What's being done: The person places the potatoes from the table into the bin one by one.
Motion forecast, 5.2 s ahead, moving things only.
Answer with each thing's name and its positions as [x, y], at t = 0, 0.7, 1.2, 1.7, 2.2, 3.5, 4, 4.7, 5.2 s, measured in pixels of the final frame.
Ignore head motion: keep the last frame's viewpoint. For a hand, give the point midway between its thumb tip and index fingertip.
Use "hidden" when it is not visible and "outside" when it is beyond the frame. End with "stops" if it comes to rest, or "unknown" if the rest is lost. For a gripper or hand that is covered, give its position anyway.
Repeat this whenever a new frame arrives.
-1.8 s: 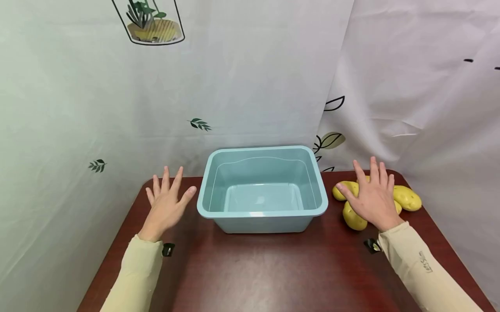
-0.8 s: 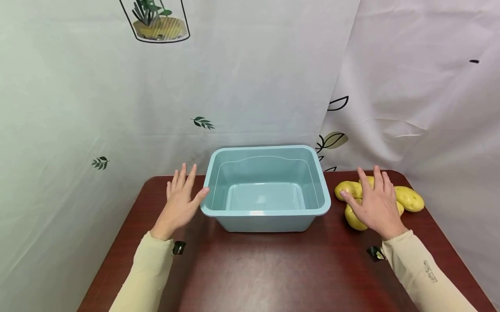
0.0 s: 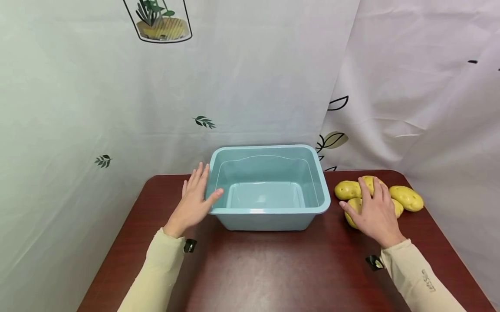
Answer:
yellow potato: [357, 214] [357, 214] [357, 214] [357, 214] [356, 212] [356, 212] [354, 210] [352, 206] [354, 201]
left hand: [211, 178] [218, 187] stops
right hand: [351, 192] [349, 202] [353, 207] [353, 209] [354, 211] [356, 212] [356, 209] [354, 206] [356, 200]

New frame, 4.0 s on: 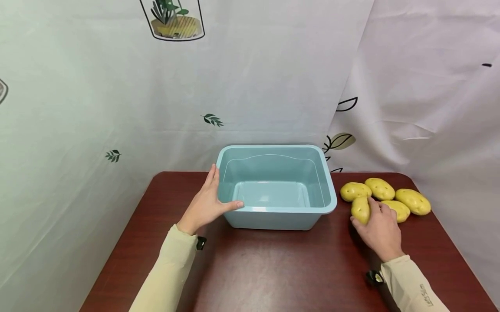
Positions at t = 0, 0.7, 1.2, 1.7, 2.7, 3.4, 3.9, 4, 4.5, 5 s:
yellow potato: [362, 211] [361, 207] [363, 202] [364, 198] [362, 192] [360, 187] [355, 184] [354, 183] [349, 181] [343, 179]
right hand: [362, 211] [361, 207] [363, 201] [364, 198] [362, 191] [360, 186] [354, 183] [353, 182] [348, 180] [342, 178]

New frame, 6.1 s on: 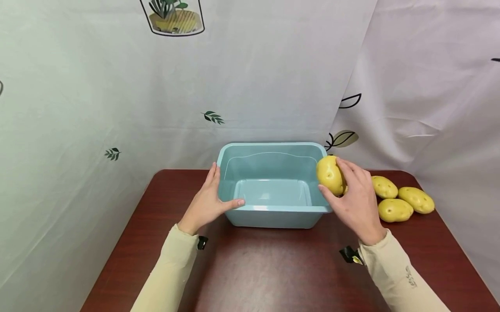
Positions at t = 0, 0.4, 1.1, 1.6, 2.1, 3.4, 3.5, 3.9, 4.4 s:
yellow potato: [330, 174] [323, 175] [316, 177] [311, 180] [290, 200] stops
right hand: [327, 174] [319, 174] [311, 177] [307, 180] [308, 181] [330, 178] [332, 178] [341, 178] [352, 181]

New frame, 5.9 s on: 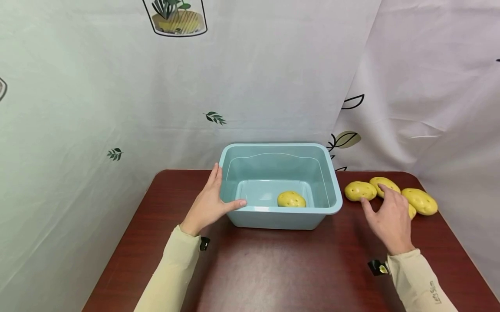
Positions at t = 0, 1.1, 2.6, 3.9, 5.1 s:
yellow potato: [407, 211] [407, 211] [394, 210] [393, 212] [391, 207]
right hand: [372, 193] [388, 201] [395, 207] [396, 209] [395, 205]

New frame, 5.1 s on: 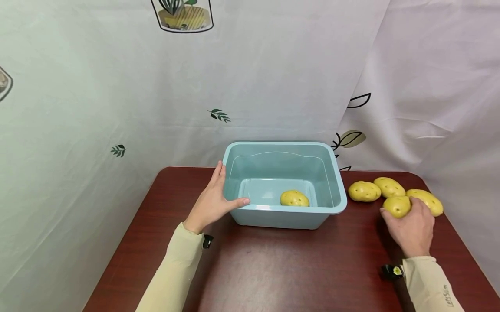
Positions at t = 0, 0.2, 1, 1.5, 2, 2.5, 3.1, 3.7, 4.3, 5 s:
yellow potato: [398, 207] [397, 205] [392, 198] [390, 195] [388, 192] [383, 188] [379, 186] [374, 184] [368, 184] [359, 181]
right hand: [400, 206] [398, 203] [393, 196] [390, 193] [389, 189] [383, 187] [378, 184] [372, 183] [367, 182] [356, 181]

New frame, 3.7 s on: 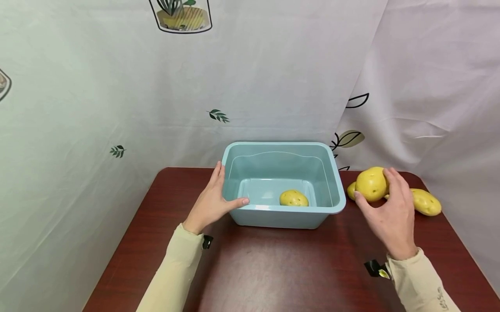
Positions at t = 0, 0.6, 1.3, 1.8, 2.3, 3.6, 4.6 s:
yellow potato: [373, 184] [367, 183] [357, 181] [349, 180] [341, 179] [324, 181] [315, 190]
right hand: [371, 183] [366, 182] [355, 180] [347, 180] [338, 180] [320, 181] [312, 184]

